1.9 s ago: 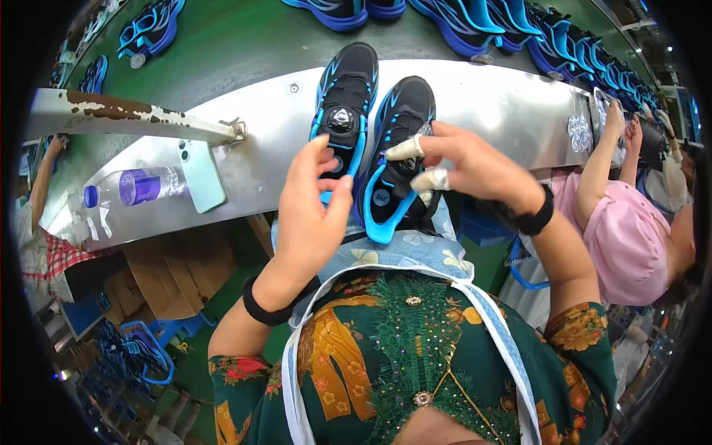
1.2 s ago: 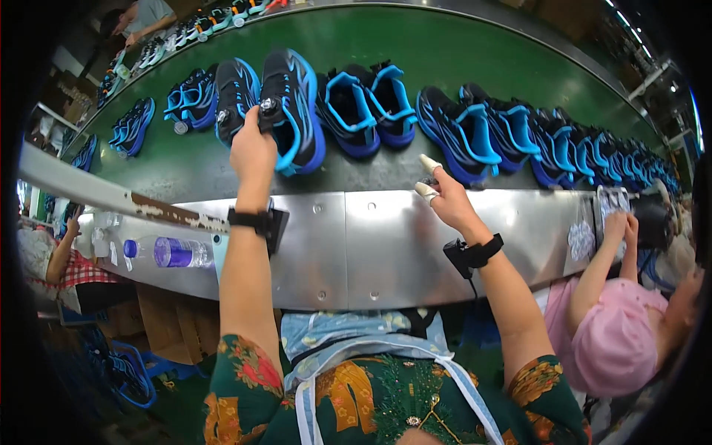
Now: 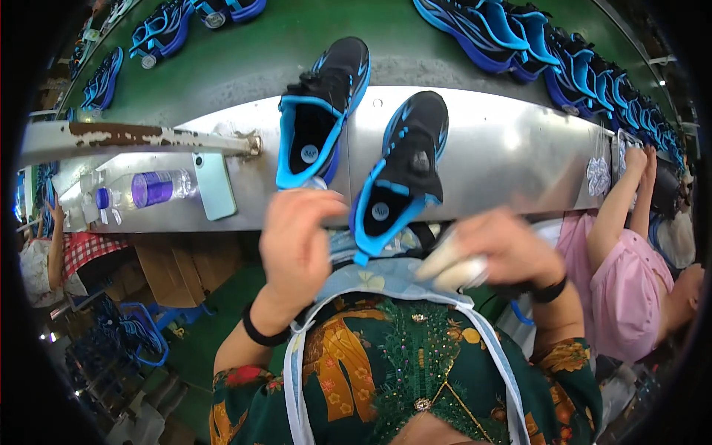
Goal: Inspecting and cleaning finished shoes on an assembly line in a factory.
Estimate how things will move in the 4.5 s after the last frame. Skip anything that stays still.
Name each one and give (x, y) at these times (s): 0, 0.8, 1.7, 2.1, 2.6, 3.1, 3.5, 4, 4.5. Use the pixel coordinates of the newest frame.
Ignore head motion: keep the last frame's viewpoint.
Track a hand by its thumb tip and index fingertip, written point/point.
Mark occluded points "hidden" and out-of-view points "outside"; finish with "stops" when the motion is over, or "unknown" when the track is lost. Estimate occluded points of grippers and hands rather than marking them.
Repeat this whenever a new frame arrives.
black and blue sneaker, left foot: (323, 111) (323, 111) (357, 151) (361, 161) (370, 156) (369, 160) (376, 160) (378, 163) (381, 170)
black and blue sneaker, right foot: (402, 172) (414, 170) (417, 198) (422, 199) (427, 191) (430, 197) (435, 197) (434, 205) (435, 204)
left hand: (310, 227)/(336, 207) (379, 212)/(386, 206) (328, 172)/(332, 178) (379, 187)/(384, 167) (383, 173)/(396, 147) (389, 180)/(407, 150) (392, 182)/(413, 150) (391, 181)/(404, 153) (381, 180)/(400, 149)
right hand: (451, 291)/(423, 263) (424, 209)/(397, 176) (369, 174)/(345, 142) (431, 224)/(414, 196) (425, 232)/(420, 199) (425, 239)/(426, 212) (437, 226)/(434, 201) (439, 226)/(449, 202) (432, 246)/(443, 222)

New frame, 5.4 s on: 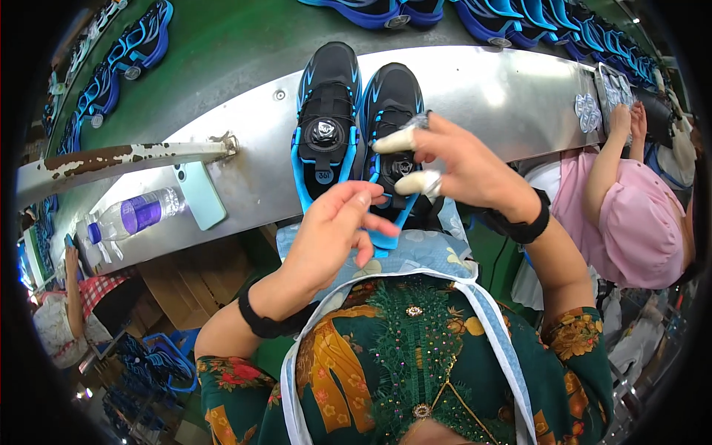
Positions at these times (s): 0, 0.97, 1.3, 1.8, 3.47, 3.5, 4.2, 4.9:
black and blue sneaker, left foot: (326, 128) (326, 128) (326, 128) (326, 128) (169, 45) (160, 30) outside (143, 25)
black and blue sneaker, right foot: (392, 150) (400, 146) (399, 149) (399, 148) (260, 23) (244, 4) outside (166, 15)
black and blue sneaker, left foot: (365, 10) (365, 10) (365, 10) (365, 10) outside outside outside (284, 106)
black and blue sneaker, right foot: (421, 10) (421, 10) (421, 10) (421, 10) outside outside outside (356, 135)
left hand: (364, 192)/(381, 191) (379, 183)/(402, 188) (381, 178)/(406, 180) (308, 184)/(339, 192) (215, 107)/(188, 42) (207, 85)/(179, 22) outside (347, 216)/(361, 217)
right hand: (403, 187)/(387, 149) (414, 171)/(410, 145) (414, 166)/(421, 149) (414, 151)/(406, 118) (352, 27)/outside (342, 25)/outside (347, 20)/(363, 6) (402, 143)/(349, 112)

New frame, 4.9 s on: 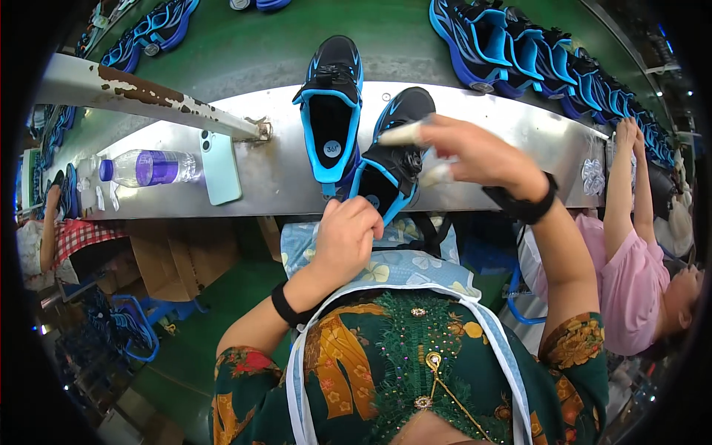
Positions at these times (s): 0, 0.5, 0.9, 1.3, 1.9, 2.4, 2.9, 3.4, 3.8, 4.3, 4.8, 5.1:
black and blue sneaker, left foot: (332, 111) (332, 111) (332, 111) (334, 117) (346, 149) (347, 171) stops
black and blue sneaker, right foot: (395, 156) (395, 169) (398, 158) (390, 191) (390, 191) (411, 186) (411, 185) stops
left hand: (363, 228)/(376, 232) (361, 214)/(375, 210) (365, 213)/(385, 214) (318, 128)/(312, 115) (319, 172)/(314, 164) (350, 184)/(351, 155) (342, 184)/(350, 159) (353, 185)/(365, 156) (350, 184)/(358, 152) (343, 182)/(353, 150) (344, 184)/(354, 155) (349, 184)/(352, 153)
right hand: (430, 173)/(393, 133) (415, 173)/(393, 159) (407, 187)/(397, 165) (350, 121)/(306, 97) (354, 169)/(343, 148) (409, 205)/(406, 178) (415, 197)/(419, 172) (409, 201)/(425, 189) (416, 197)/(434, 186) (419, 206)/(420, 177) (422, 188)/(430, 176) (411, 211)/(413, 185)

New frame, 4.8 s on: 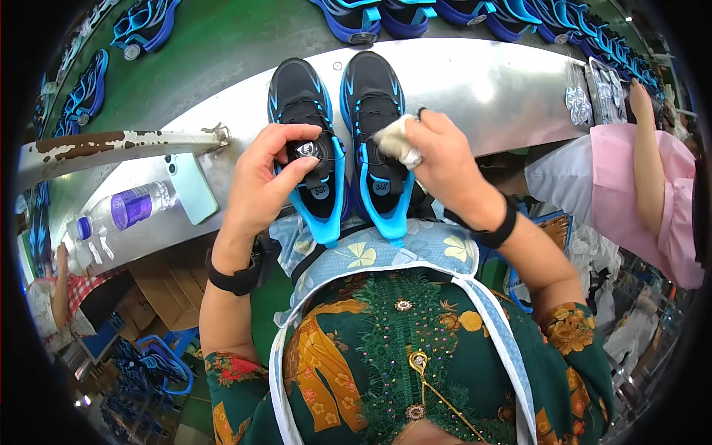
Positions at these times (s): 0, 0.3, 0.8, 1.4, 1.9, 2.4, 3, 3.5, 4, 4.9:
black and blue sneaker, right foot: (377, 145) (375, 143) (376, 141) (375, 142) (375, 142) (375, 142) (371, 135) (377, 132) (376, 134) (380, 129)
left hand: (308, 166)/(311, 133) (313, 164)/(308, 131) (315, 172)/(311, 123) (327, 175)/(330, 132) (320, 168)/(310, 118) (295, 196)/(312, 172) (357, 169)/(382, 172) (367, 168)/(388, 179) (380, 173)/(394, 169) (380, 166)/(394, 175)
right hand: (391, 148)/(396, 133) (384, 176)/(379, 147) (394, 141)/(384, 106) (362, 120)/(349, 97) (341, 124)/(331, 104) (418, 84)/(409, 71) (375, 165)/(364, 134) (410, 181)/(403, 139) (387, 157)/(376, 131) (399, 160)/(377, 134)

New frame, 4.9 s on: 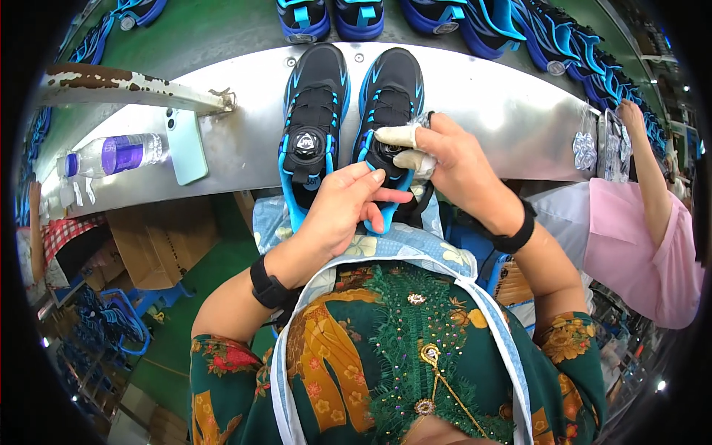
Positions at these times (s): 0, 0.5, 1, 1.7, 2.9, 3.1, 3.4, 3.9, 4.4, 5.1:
black and blue sneaker, left foot: (311, 131) (312, 142) (224, 125) outside outside stops
black and blue sneaker, right foot: (388, 133) (389, 144) (299, 172) outside hidden hidden outside stops
black and blue sneaker, left foot: (303, 18) (303, 18) outside outside (301, 82) (301, 82) (301, 82) (297, 85) (307, 112) (307, 125)
black and blue sneaker, right foot: (359, 17) (359, 17) outside outside (366, 108) (367, 111) (354, 137) (354, 137) (369, 130) (378, 135)
left hand: (381, 171)/(392, 183) (319, 206)/(320, 172) (245, 220)/(238, 164) outside (352, 164)/(352, 166) (359, 166)/(356, 169) (255, 102)/(246, 95) (311, 123)/(318, 134) (338, 212)/(335, 198) (307, 147)/(322, 117)
right hand: (401, 169)/(385, 138) (417, 179)/(418, 130) (320, 28)/(291, 0) (434, 32)/(419, 13) (393, 149)/(341, 119) (395, 151)/(356, 122) (348, 72)/(314, 27) (328, 95)/(299, 78) (399, 176)/(378, 149) (375, 166)/(387, 147)

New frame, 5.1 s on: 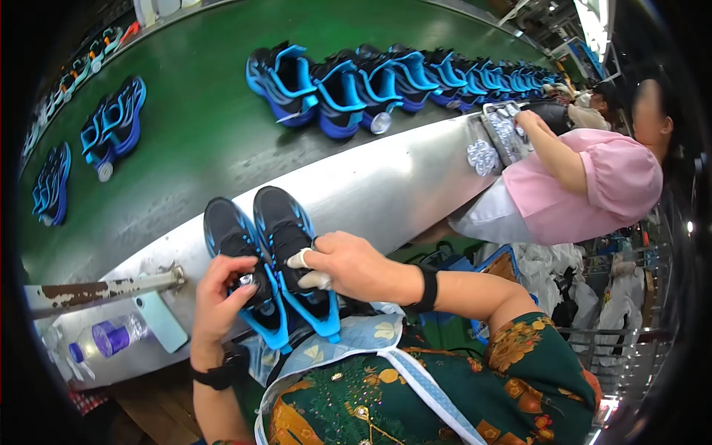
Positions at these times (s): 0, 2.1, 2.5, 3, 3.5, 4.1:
black and blue sneaker, right foot: (296, 261) (286, 263) (286, 263) (286, 263) (292, 263) (306, 291)
left hand: (253, 290)/(253, 263) (267, 286)/(247, 243) (263, 290)/(259, 258) (286, 334)/(259, 300) (291, 296)/(268, 249) (246, 291)/(265, 287)
right hand: (307, 283)/(308, 265) (265, 242)/(244, 225) (265, 244)/(246, 228) (330, 274)/(297, 245) (313, 276)/(291, 258) (254, 291)/(243, 278)

